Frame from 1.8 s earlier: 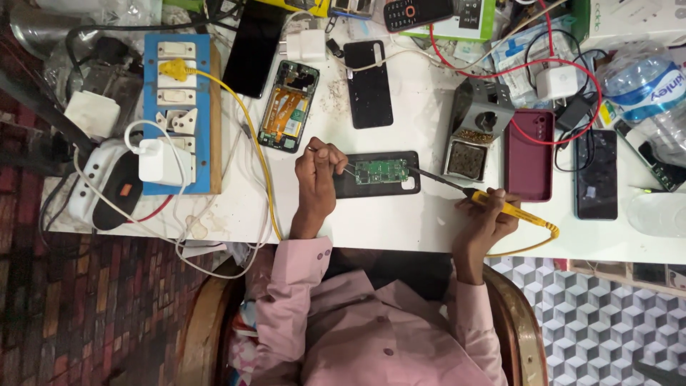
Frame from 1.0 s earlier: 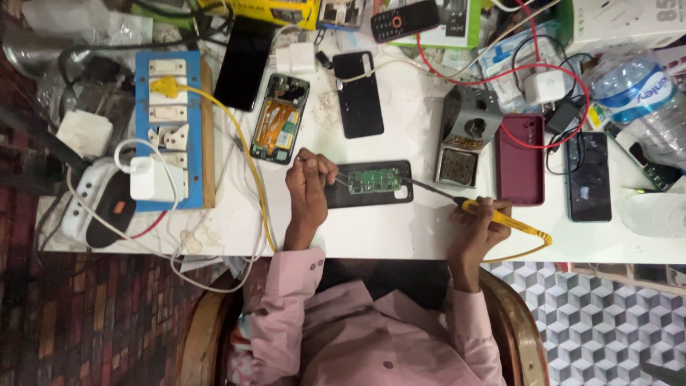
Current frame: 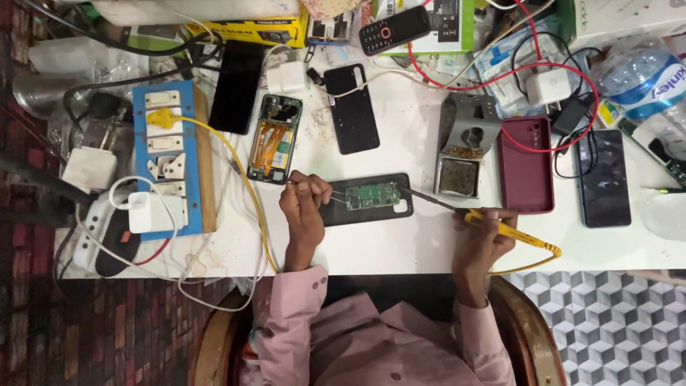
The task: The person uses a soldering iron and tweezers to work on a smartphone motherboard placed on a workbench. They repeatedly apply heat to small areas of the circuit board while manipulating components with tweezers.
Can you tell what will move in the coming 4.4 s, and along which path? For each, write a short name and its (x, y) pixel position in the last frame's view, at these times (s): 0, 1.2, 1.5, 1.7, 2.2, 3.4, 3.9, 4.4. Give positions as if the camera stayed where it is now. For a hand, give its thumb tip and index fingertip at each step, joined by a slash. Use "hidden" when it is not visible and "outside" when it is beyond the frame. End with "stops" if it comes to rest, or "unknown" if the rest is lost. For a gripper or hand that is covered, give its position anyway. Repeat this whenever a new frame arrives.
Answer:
metal tweezers: (319, 191) (312, 194) (325, 183) (331, 176) (356, 178) (347, 189) stops
left hand: (301, 180)/(315, 192) (300, 183)/(312, 184) (311, 174)/(324, 167) (313, 161)/(328, 160) (340, 160)/(357, 160) (343, 177)/(355, 181) (344, 180)/(354, 192) (345, 184)/(356, 195)
right hand: (492, 211)/(487, 212) (489, 207)/(485, 214) (487, 206)/(483, 214) (487, 206)/(483, 215) (486, 207)/(482, 213) (486, 206)/(475, 211) stops

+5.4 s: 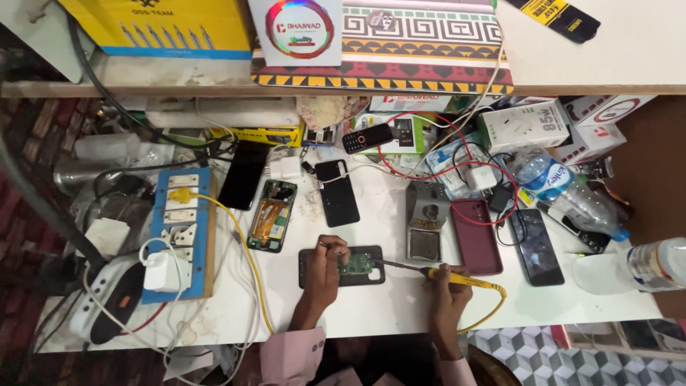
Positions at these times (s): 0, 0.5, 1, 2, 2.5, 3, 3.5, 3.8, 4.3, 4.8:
right hand: (445, 267)/(437, 274) (444, 264)/(437, 273) (461, 268)/(451, 271) (445, 264)/(439, 270) (444, 264)/(439, 270) (452, 265)/(446, 271) stops

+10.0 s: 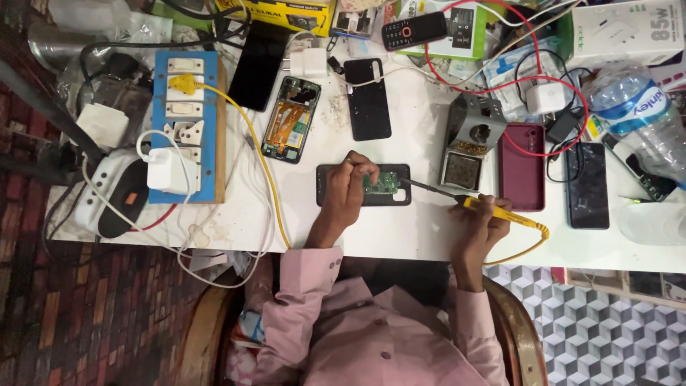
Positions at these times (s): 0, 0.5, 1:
left hand: (363, 160)/(369, 172) (362, 163)/(367, 174) (349, 148)/(368, 157)
right hand: (490, 196)/(480, 203) (482, 198)/(476, 206) (451, 172)/(457, 171)

